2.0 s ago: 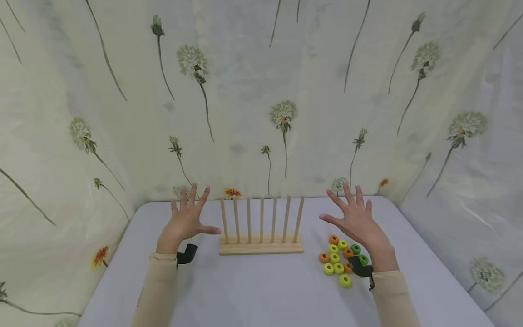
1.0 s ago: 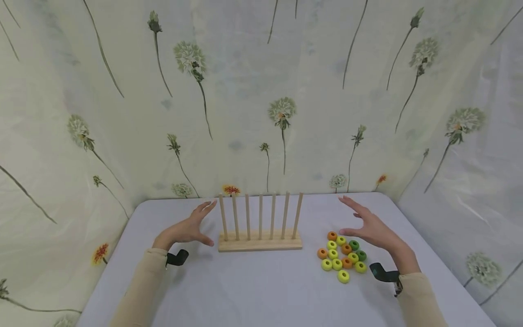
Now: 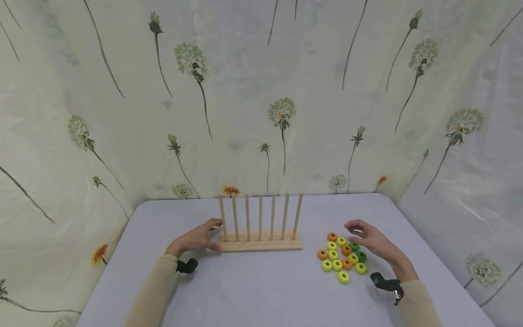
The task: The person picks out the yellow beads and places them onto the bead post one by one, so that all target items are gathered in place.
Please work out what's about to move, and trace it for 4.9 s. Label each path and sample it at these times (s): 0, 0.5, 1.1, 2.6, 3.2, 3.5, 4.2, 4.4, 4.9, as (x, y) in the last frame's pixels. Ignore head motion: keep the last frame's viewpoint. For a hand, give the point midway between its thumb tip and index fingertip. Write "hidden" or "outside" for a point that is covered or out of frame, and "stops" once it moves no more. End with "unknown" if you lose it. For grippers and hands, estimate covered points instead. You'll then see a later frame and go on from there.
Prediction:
yellow bead: (342, 242) (342, 242) (342, 242) (340, 241) (340, 240) (340, 240) (341, 239) (343, 235) (346, 229)
right hand: (353, 230) (351, 233) (351, 234) (346, 237) (345, 237) (345, 237) (345, 235) (347, 233) (350, 226)

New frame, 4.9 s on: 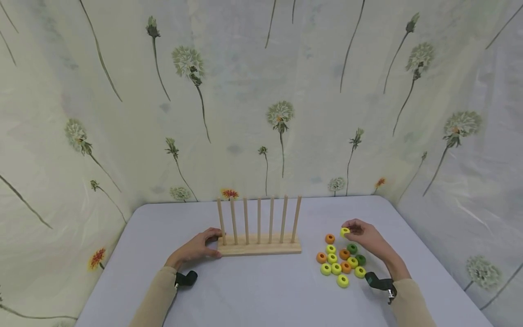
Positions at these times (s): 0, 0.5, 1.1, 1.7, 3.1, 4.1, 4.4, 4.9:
yellow bead: (345, 232) (343, 224) (335, 217) (324, 206) (304, 192) (300, 192) stops
right hand: (349, 229) (348, 223) (340, 215) (330, 204) (311, 191) (306, 191) stops

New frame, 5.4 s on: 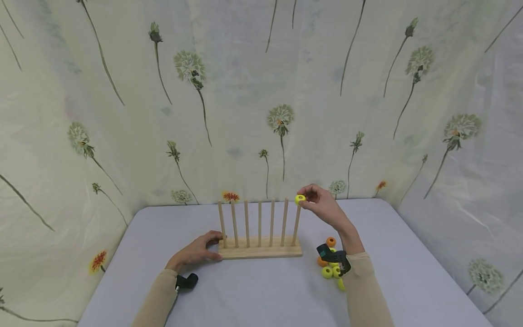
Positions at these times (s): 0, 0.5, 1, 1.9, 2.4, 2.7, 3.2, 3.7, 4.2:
yellow bead: (300, 198) (300, 199) (294, 243) stops
right hand: (307, 198) (307, 198) (307, 198) (307, 199) (312, 200) (317, 203) (326, 209) (333, 218) (343, 226)

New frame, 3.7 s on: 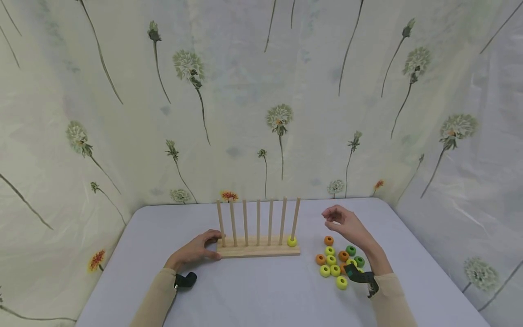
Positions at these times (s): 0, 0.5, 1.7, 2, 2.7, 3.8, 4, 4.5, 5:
right hand: (331, 217) (341, 225) (338, 242) (336, 243) (336, 246) stops

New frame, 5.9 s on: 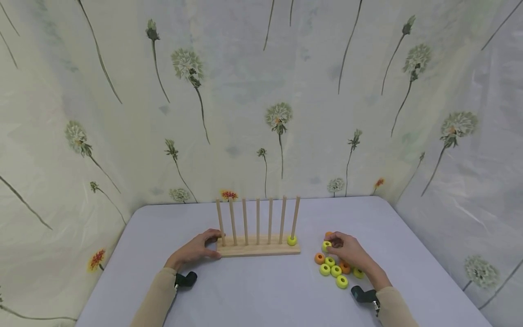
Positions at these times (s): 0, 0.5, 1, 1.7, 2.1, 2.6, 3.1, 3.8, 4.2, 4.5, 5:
yellow bead: (327, 245) (328, 239) (326, 234) (320, 228) (318, 223) (315, 213) (313, 196) (303, 191) (301, 191) stops
right hand: (333, 242) (334, 236) (332, 231) (326, 226) (323, 220) (322, 211) (320, 196) (311, 190) (308, 190) stops

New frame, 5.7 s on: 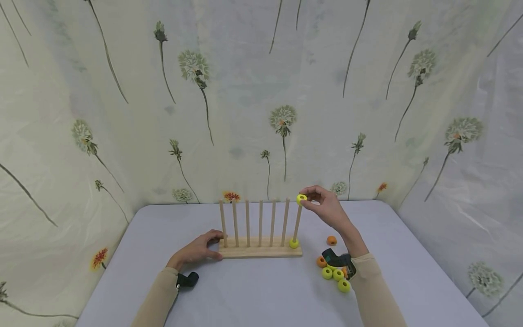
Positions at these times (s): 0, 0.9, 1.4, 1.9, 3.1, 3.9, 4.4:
yellow bead: (302, 198) (295, 239) stops
right hand: (310, 197) (309, 197) (314, 199) (322, 212) (351, 254) (366, 267) (368, 271)

